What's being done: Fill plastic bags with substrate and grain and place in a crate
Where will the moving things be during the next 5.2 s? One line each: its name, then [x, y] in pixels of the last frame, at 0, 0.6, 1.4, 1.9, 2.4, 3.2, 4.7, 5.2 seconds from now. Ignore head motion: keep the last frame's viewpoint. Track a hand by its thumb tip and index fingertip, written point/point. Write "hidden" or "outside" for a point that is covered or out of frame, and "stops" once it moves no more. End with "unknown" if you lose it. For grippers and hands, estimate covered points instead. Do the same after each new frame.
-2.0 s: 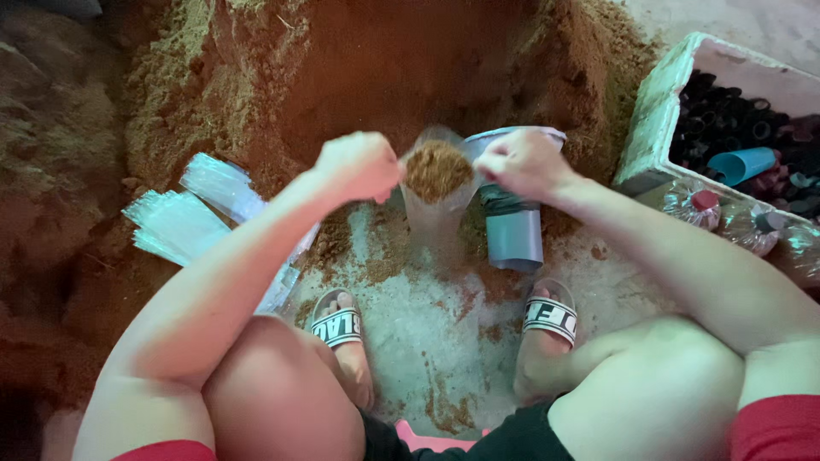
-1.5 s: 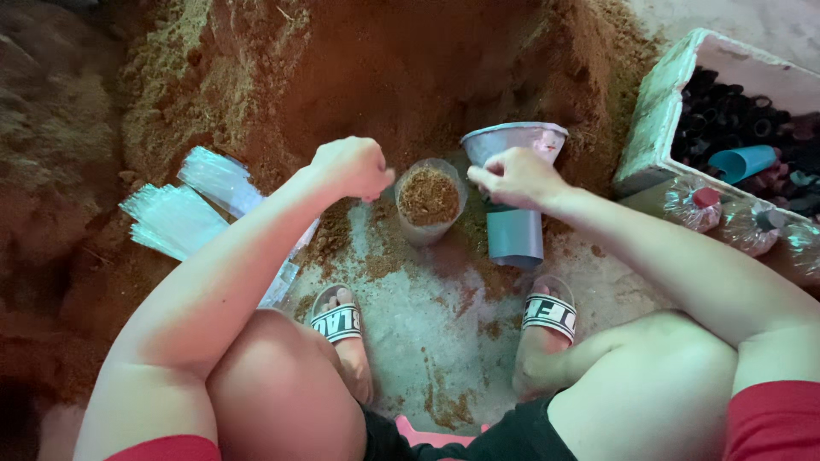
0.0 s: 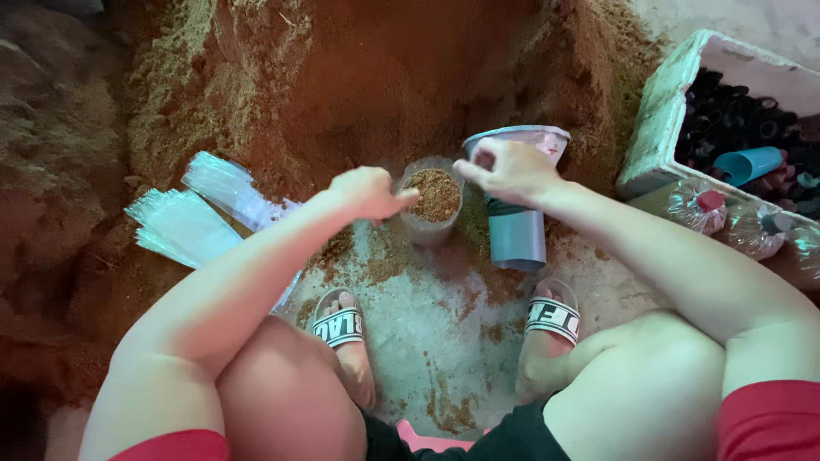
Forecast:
left hand: [418, 190]/[388, 209] [415, 195]/[418, 168] [439, 213]/[426, 197] [423, 192]/[420, 189] [425, 196]/[425, 197] [443, 198]/[445, 179] [422, 200]/[421, 194] [429, 197]/[426, 209]
right hand: [453, 166]/[478, 172] [482, 229]/[461, 186] [451, 204]/[458, 191] [444, 196]/[446, 176] [441, 194]/[445, 196] [446, 188]/[452, 190] [435, 191]/[437, 199] [444, 192]/[443, 202]

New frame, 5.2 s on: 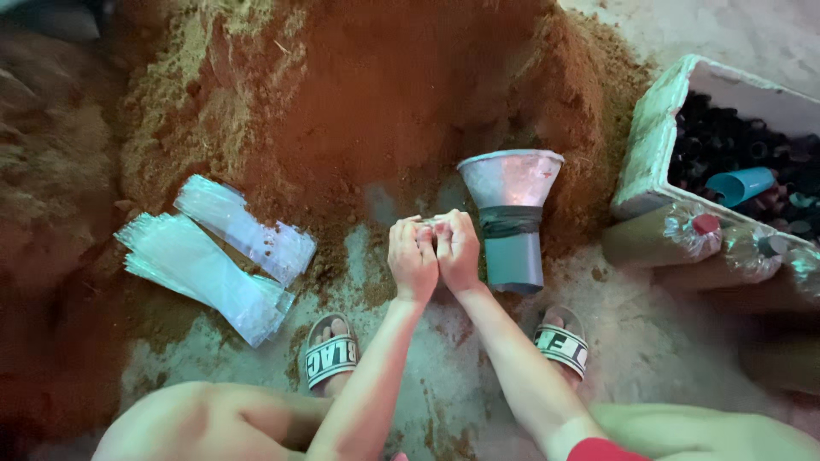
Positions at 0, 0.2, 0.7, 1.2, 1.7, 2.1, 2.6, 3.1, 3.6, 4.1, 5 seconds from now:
clear plastic bag filled with substrate: [434, 247] [436, 250] [438, 252] [442, 263] [445, 262] [441, 269] [435, 291] [438, 281] [435, 280] [434, 277] [429, 277]
left hand: [427, 226]/[424, 238] [428, 226]/[427, 235] [430, 229]/[428, 241] [433, 235]/[434, 242] [436, 239]/[436, 253] [434, 245]/[434, 252] [429, 250]/[430, 225] [407, 234]/[408, 235] [393, 269]/[391, 269] [420, 266]/[419, 255] [423, 292]/[393, 219]
right hand: [442, 222]/[441, 231] [443, 224]/[441, 232] [445, 229]/[447, 242] [451, 234]/[450, 248] [452, 237]/[453, 250] [448, 233]/[444, 242] [463, 280]/[448, 256] [472, 274]/[470, 271] [481, 269]/[485, 271] [454, 259]/[456, 256] [454, 249]/[453, 255]

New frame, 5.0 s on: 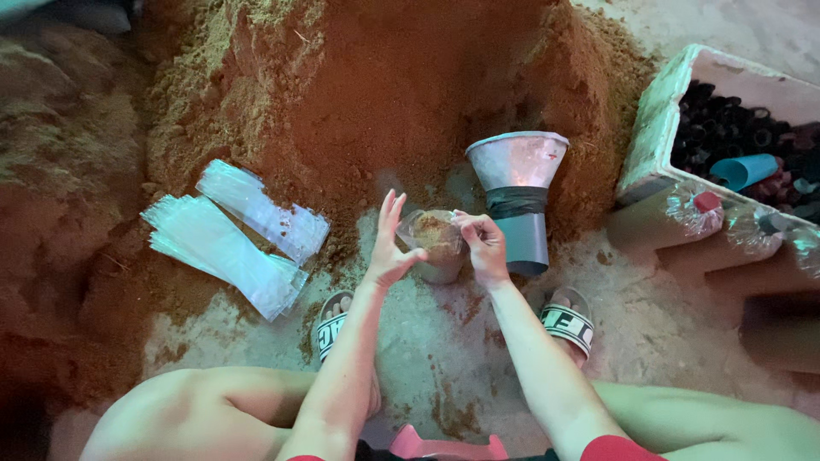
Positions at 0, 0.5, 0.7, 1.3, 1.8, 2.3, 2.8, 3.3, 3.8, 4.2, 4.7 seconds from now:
left hand: [431, 256]/[403, 193] [437, 223]/[447, 222] [428, 220]/[440, 222] [444, 231]/[442, 215] [436, 222]/[436, 232] [429, 221]/[431, 231] [430, 222]/[428, 228] [434, 224]/[431, 234] [429, 220]/[427, 234] [430, 226]/[427, 236] [436, 221]/[436, 230]
right hand: [460, 220]/[459, 227] [466, 249]/[463, 200] [442, 227]/[441, 218] [447, 222]/[445, 227] [440, 223]/[434, 221] [441, 219]/[447, 226] [441, 222]/[447, 228] [442, 222]/[447, 230] [439, 220]/[445, 229] [438, 222]/[441, 229] [442, 236]/[438, 214]

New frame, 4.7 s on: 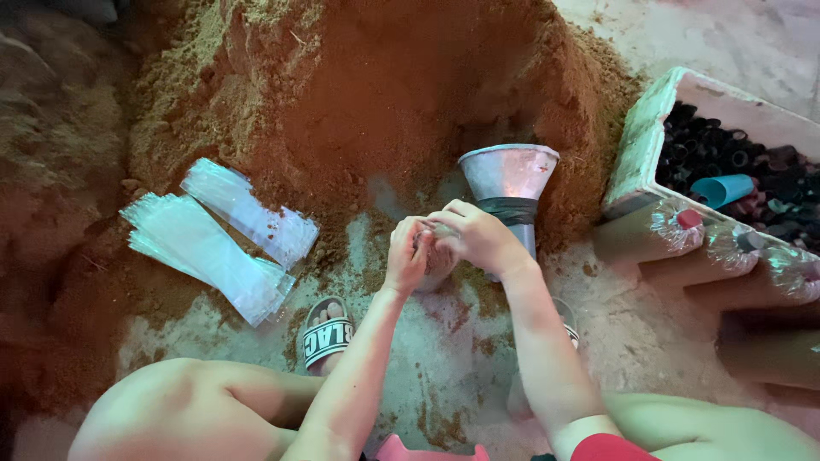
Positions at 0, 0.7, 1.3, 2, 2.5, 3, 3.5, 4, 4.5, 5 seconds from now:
clear plastic bag filled with substrate: [436, 259] [434, 264] [433, 261] [432, 254] [429, 254] [431, 240] [436, 246] [449, 251] [443, 256] [432, 244]
left hand: [431, 229]/[430, 238] [436, 245]/[448, 219] [450, 246]/[445, 237] [413, 212]/[412, 197] [415, 215]/[411, 218] [395, 214]/[389, 216] [425, 223]/[415, 203] [448, 236]/[447, 235] [452, 239]/[444, 240] [441, 273]/[432, 202]
right hand: [436, 245]/[433, 222] [437, 243]/[432, 246] [434, 240]/[439, 240] [451, 227]/[450, 214] [458, 257]/[449, 257] [478, 239]/[468, 221] [462, 257]/[461, 231] [470, 250]/[472, 239] [436, 252]/[435, 232] [438, 238]/[437, 234]

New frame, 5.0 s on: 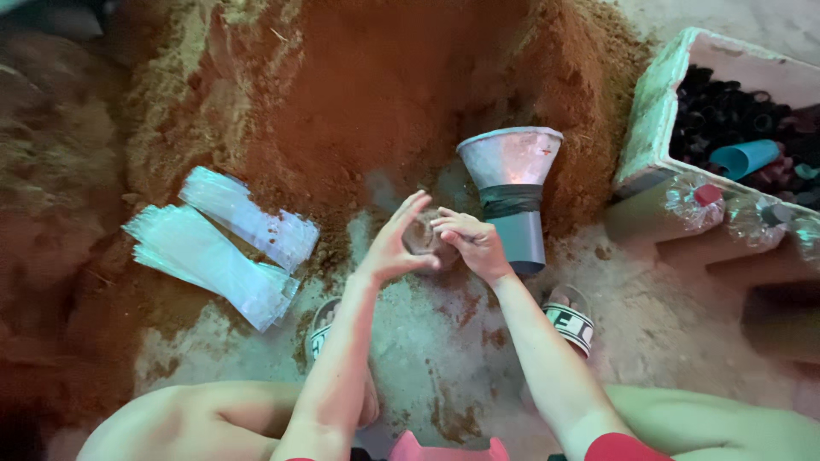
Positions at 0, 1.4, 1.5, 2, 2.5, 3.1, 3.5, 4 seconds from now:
clear plastic bag filled with substrate: [430, 241] [443, 249] [442, 244] [437, 244] [439, 256] [442, 264] [440, 263] [443, 256]
left hand: [442, 271]/[428, 197] [457, 233]/[457, 231] [456, 231]/[459, 235] [446, 222]/[445, 229] [445, 227]/[445, 236] [451, 253]/[454, 232] [445, 244]/[453, 233] [451, 233]/[453, 233]
right hand: [437, 234]/[435, 230] [475, 202]/[436, 198] [467, 204]/[436, 199] [445, 202]/[428, 208] [440, 211]/[438, 206] [436, 244]/[442, 242] [441, 247]/[430, 249] [445, 232]/[444, 211]

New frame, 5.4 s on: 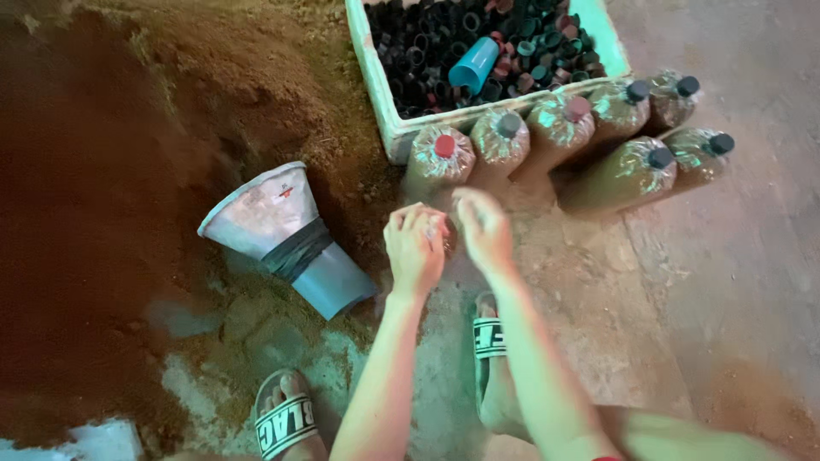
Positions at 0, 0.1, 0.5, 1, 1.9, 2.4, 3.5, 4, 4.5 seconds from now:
clear plastic bag filled with substrate: [436, 237] [438, 241] [439, 233] [434, 226] [442, 244] [440, 248] [435, 256] stops
black plastic neck ring: hidden hidden hidden [438, 74] [436, 228] [433, 235] [427, 241] stops
left hand: [435, 216]/[444, 233] [442, 218]/[438, 228] [446, 219]/[438, 233] [438, 211]/[445, 219] [448, 230]/[442, 220] [450, 247]/[448, 219] [449, 238]/[444, 224] [448, 240]/[444, 227] [451, 249]/[438, 224]
right hand: [463, 202]/[455, 193] [461, 161]/[456, 153] [426, 90]/[420, 87] [432, 88]/[438, 66] [431, 251]/[425, 216] [430, 260]/[431, 228] [430, 238]/[431, 235] [440, 237]/[434, 228] [454, 236]/[435, 226]

